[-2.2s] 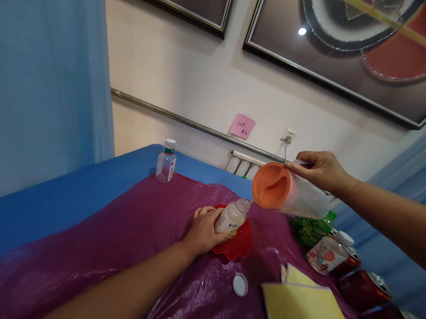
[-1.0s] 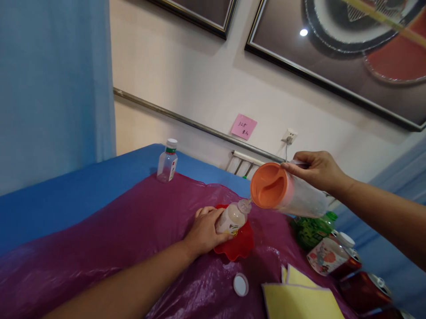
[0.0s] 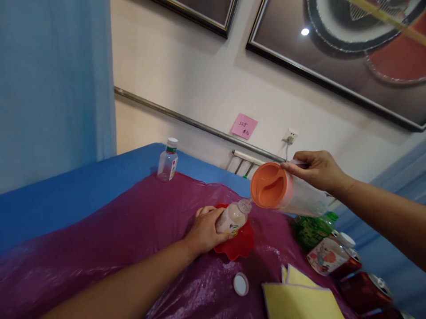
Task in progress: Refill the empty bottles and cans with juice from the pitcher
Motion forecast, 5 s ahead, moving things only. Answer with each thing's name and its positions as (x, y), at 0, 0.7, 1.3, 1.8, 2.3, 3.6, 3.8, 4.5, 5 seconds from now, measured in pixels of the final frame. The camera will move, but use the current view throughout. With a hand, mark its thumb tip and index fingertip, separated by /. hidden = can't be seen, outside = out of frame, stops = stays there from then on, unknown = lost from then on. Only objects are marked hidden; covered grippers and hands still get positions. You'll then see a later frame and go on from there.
clear pitcher with orange lid: (290, 191) (288, 193) (281, 198) (276, 204) (284, 204) stops
small bottle with yellow fruit label: (234, 219) (234, 220) (232, 219) (232, 217) (232, 215) (230, 211) (231, 216) stops
small white bottle cap: (241, 284) (241, 284) (241, 284) (241, 284) (241, 284) (257, 236) (263, 191) (245, 200) (248, 201)
left hand: (232, 239)/(228, 212) (232, 240)/(229, 212) (231, 238)/(229, 212) (231, 236)/(231, 210) (231, 233)/(227, 207) (235, 226)/(228, 208) (232, 230)/(227, 208) stops
right hand: (281, 166)/(301, 173) (278, 168)/(301, 175) (282, 172)/(302, 184) (304, 186)/(303, 200) (313, 209)/(309, 211) (260, 238)/(254, 225) (264, 193)/(269, 191) (248, 204)/(248, 194) (252, 206)/(249, 194)

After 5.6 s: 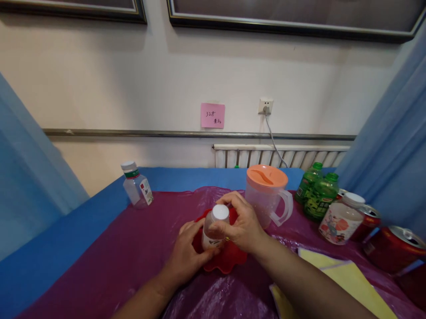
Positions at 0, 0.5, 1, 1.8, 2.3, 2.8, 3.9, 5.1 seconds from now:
small bottle with yellow fruit label: (214, 230) (214, 229) (212, 226) (211, 229) (213, 231) (208, 225) (379, 244) hidden
small white bottle cap: (220, 212) (220, 210) (220, 207) (217, 211) (217, 215) (207, 207) (406, 220) hidden
left hand: (220, 249)/(213, 222) (219, 244)/(211, 221) (217, 240)/(209, 219) (219, 243)/(211, 222) (219, 247)/(213, 222) (211, 237)/(208, 219) (214, 233)/(212, 219) (199, 236)/(202, 226)
right hand: (210, 226)/(217, 207) (211, 223)/(220, 198) (212, 221)/(222, 196) (219, 221)/(216, 203) (214, 226)/(219, 208) (201, 238)/(206, 203) (370, 230)/(393, 224) (140, 210)/(139, 193)

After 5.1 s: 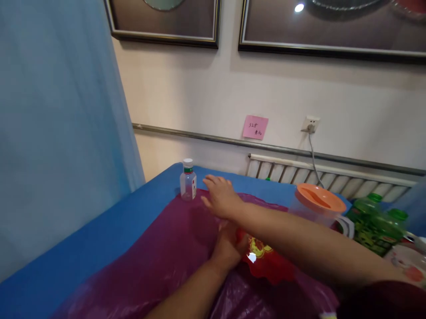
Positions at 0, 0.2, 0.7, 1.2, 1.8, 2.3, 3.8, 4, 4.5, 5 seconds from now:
clear square bottle with green neck band: (188, 183) (188, 183) (194, 188) (245, 201) (251, 215) (248, 218) (243, 217) (241, 213) (233, 205) (251, 221)
translucent white bottle cap: (188, 162) (188, 162) (204, 174) (297, 222) (290, 228) (288, 226) (286, 220) (294, 218) (258, 314) (255, 318)
left hand: (247, 233)/(249, 224) (244, 235)/(246, 231) (242, 230)/(244, 219) (244, 222)/(236, 206) (250, 221)/(249, 201) (247, 219)/(244, 205) (250, 224)/(243, 204) (251, 222)/(239, 201) (246, 215)/(237, 209) (265, 236)/(253, 217)
right hand: (204, 197)/(202, 182) (190, 169)/(184, 158) (201, 179)/(202, 168) (291, 226)/(300, 214) (292, 229)/(297, 219) (297, 233)/(291, 214) (297, 227)/(295, 210) (304, 227)/(304, 209) outside/(271, 312) outside/(265, 311)

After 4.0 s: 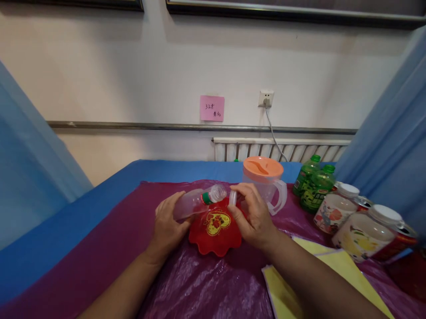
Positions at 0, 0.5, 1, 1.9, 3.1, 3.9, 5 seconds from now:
clear pitcher with orange lid: (262, 182) (262, 182) (262, 182) (260, 190) (253, 160) (242, 159) (244, 158)
clear square bottle with green neck band: (193, 204) (180, 199) (202, 211) (210, 214) stops
translucent white bottle cap: (233, 198) (201, 298) (199, 303) (202, 304) stops
left hand: (196, 212)/(184, 194) (182, 207)/(181, 202) (206, 223)/(200, 207) (212, 227)/(204, 206) (212, 229)/(204, 206) (214, 231)/(206, 207) (213, 232)/(206, 207)
right hand: (232, 207)/(230, 189) outside/(202, 296) outside/(198, 297) (279, 176)/(282, 190) (241, 124)/(266, 133) (221, 132)/(249, 135) (222, 127)/(249, 130)

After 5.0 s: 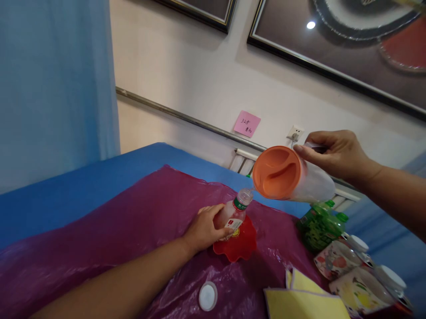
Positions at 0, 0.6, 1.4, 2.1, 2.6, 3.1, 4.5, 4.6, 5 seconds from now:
clear pitcher with orange lid: (294, 177) (295, 177) (296, 177) (295, 178) (291, 180) (291, 180) (289, 181) stops
right hand: (295, 149)/(314, 159) (293, 149)/(315, 158) (295, 148)/(314, 158) (288, 151)/(312, 160) (286, 153)/(308, 161) (285, 154)/(310, 162) (280, 156)/(312, 162) stops

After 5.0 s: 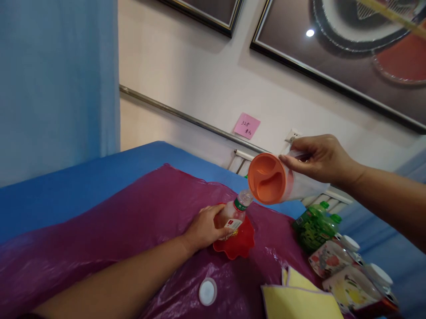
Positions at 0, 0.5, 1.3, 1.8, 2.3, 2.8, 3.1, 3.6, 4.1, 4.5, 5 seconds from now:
clear pitcher with orange lid: (287, 181) (285, 181) (277, 182) (274, 180) (272, 180) (272, 180) (273, 181) (278, 182) (288, 204) (283, 214) (289, 213)
right hand: (280, 158)/(309, 163) (278, 161)/(307, 164) (272, 163)/(298, 165) (263, 161)/(285, 161) (260, 164)/(285, 163) (260, 163)/(286, 162) (263, 163)/(287, 164) (287, 161)/(307, 170) (325, 197)/(319, 210) (317, 207)/(312, 219) (295, 231)/(295, 224)

